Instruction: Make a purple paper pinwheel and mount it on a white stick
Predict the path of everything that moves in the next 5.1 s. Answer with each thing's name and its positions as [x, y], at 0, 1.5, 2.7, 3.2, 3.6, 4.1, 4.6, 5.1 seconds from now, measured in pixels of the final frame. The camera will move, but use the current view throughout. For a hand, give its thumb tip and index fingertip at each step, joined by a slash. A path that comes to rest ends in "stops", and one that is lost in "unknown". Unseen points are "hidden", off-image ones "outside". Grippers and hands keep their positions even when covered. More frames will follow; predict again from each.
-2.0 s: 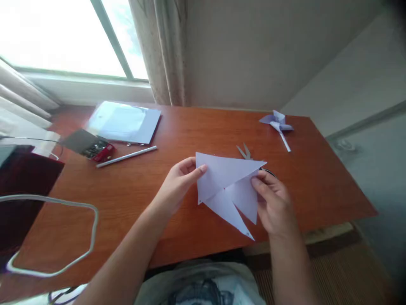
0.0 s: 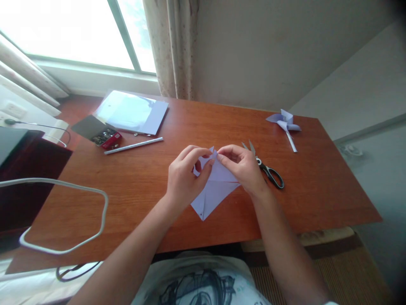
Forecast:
left hand: [210, 160]/[212, 159] [217, 160]/[217, 165] [217, 163]/[217, 166] [218, 164]/[217, 167] [219, 162]/[214, 164] [217, 162]/[215, 167] stops
right hand: [216, 156]/[217, 157] [217, 162]/[212, 160] [217, 160]/[213, 158] [218, 160]/[213, 160] [218, 159]/[213, 159] [218, 160]/[216, 162] [218, 162]/[217, 166] [219, 161]/[218, 167]

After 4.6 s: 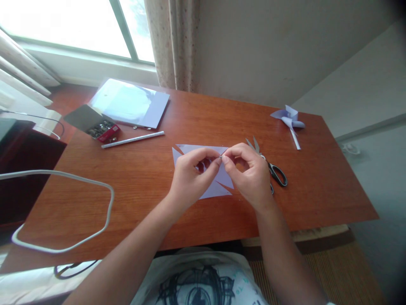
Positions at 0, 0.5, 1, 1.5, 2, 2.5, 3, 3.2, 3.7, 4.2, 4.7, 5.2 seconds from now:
left hand: [222, 160]/[221, 164] [221, 161]/[221, 164] [218, 161]/[221, 163] [219, 161]/[220, 164] [218, 161]/[219, 164] [218, 161]/[220, 163] [220, 162]/[224, 163] [217, 161]/[222, 163] [215, 158]/[217, 158] [214, 157]/[217, 158] [216, 157]/[218, 157] [218, 159]/[219, 161]
right hand: [224, 159]/[223, 163] [226, 158]/[225, 164] [226, 159]/[225, 164] [225, 159]/[225, 163] [226, 160]/[224, 164] [228, 159]/[224, 163] [229, 159]/[226, 163] [230, 159]/[226, 163] [226, 159]/[220, 159] [223, 162]/[214, 156] [224, 162]/[214, 155] [228, 159]/[222, 158]

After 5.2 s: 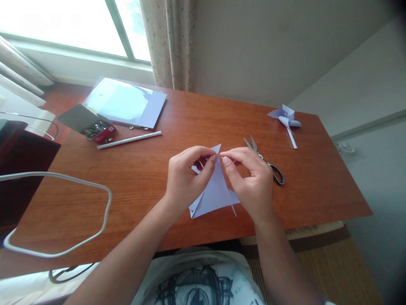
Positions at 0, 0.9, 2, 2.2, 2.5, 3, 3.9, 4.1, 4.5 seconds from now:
purple paper square with diagonal cuts: [213, 184] [215, 183] [213, 179] [214, 178] [214, 178] [216, 176] stops
black and white scissors: [259, 157] [259, 157] [259, 158] [259, 158] [258, 159] [254, 161] [240, 166] stops
left hand: [215, 158]/[217, 161] [223, 164]/[221, 164] [222, 161]/[219, 163] [221, 161]/[218, 162] [221, 161]/[218, 163] [222, 158]/[217, 160] [220, 164]/[221, 163] [220, 164]/[222, 168] [220, 164]/[224, 168]
right hand: [226, 158]/[219, 158] [227, 162]/[228, 165] [261, 171]/[266, 162] [262, 174]/[268, 163] [264, 178]/[269, 166] [256, 193]/[248, 167] [251, 182]/[245, 156] stops

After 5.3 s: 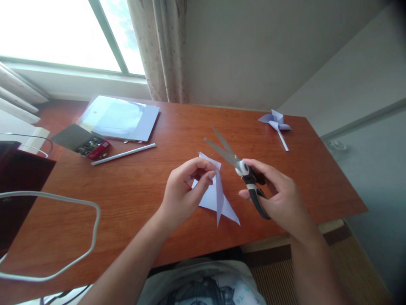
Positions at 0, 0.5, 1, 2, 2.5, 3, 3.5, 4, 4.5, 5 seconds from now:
purple paper square with diagonal cuts: [213, 186] [211, 183] [209, 175] [204, 187] [199, 198] [202, 200] [201, 203] [196, 198] [206, 178] [208, 180]
black and white scissors: [242, 168] [234, 159] [243, 157] [238, 162] stops
left hand: [215, 174]/[214, 176] [211, 164]/[206, 168] [208, 167]/[209, 164] [212, 170]/[210, 169] [217, 173]/[212, 180] [219, 172]/[209, 177] [218, 173]/[214, 180] [208, 164]/[207, 171] [121, 165]/[114, 153] [111, 168]/[101, 153]
right hand: [240, 189]/[243, 162] [237, 175]/[236, 167] [247, 173]/[247, 164] [232, 178]/[228, 169] [225, 180]/[221, 182] [224, 183]/[220, 185] [225, 185]/[221, 186] [225, 184]/[222, 185] [230, 176]/[230, 174] [229, 177]/[229, 173]

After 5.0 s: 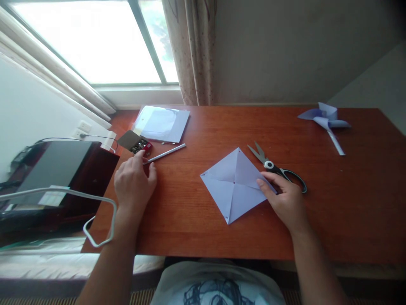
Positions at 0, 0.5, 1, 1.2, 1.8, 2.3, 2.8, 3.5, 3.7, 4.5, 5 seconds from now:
white paper stick: [164, 154] [164, 154] [164, 154] [164, 154] [164, 154] [164, 154] [164, 154] [169, 151] [169, 151] [232, 187] [229, 200]
small metal thumbtack: hidden hidden hidden hidden [196, 154] [242, 189] [248, 194] [248, 191] [246, 195] [255, 200] [241, 211]
left hand: [153, 164]/[146, 151] [151, 157]/[147, 154] [151, 154]/[147, 155] [151, 155]/[146, 155] [199, 157]/[196, 155] [240, 191]/[244, 188] [244, 200]/[247, 196] [177, 149]/[178, 145] [176, 150]/[176, 148] [230, 188]/[243, 190] [231, 206]/[238, 200]
right hand: [258, 181]/[257, 176] [258, 181]/[257, 176] [258, 181]/[257, 177] [258, 181]/[257, 177] [253, 183]/[252, 172] [244, 194]/[242, 188] [240, 196]/[243, 190] [248, 194]/[246, 192] [247, 197]/[246, 197] [254, 204]/[260, 205] [239, 216]/[242, 214]

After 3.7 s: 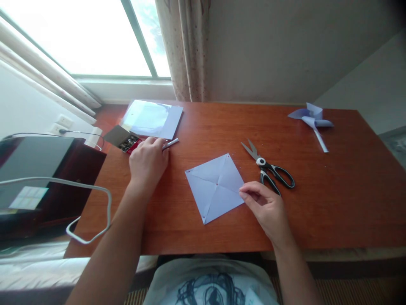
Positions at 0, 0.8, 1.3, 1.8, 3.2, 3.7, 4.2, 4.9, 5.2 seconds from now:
white paper stick: [162, 148] [225, 184] [223, 198] [223, 204] [222, 197] [222, 197] [221, 198] [221, 192] [221, 193]
small metal thumbtack: [240, 191] [250, 196] [236, 206] [233, 204] [229, 197] [229, 196] [228, 198] [232, 191] [231, 191]
left hand: [169, 147]/[169, 145] [225, 185]/[237, 186] [226, 202]/[233, 196] [224, 203]/[232, 204] [225, 192]/[234, 196] [225, 192]/[231, 194] [225, 194]/[229, 195] [229, 189]/[226, 187] [229, 190]/[229, 185]
right hand: [241, 193]/[240, 193] [248, 200]/[254, 200] [234, 211]/[238, 210] [232, 207]/[234, 208] [229, 201]/[230, 203] [229, 198]/[231, 201] [229, 201]/[230, 201] [233, 195]/[234, 196] [231, 194]/[231, 195]

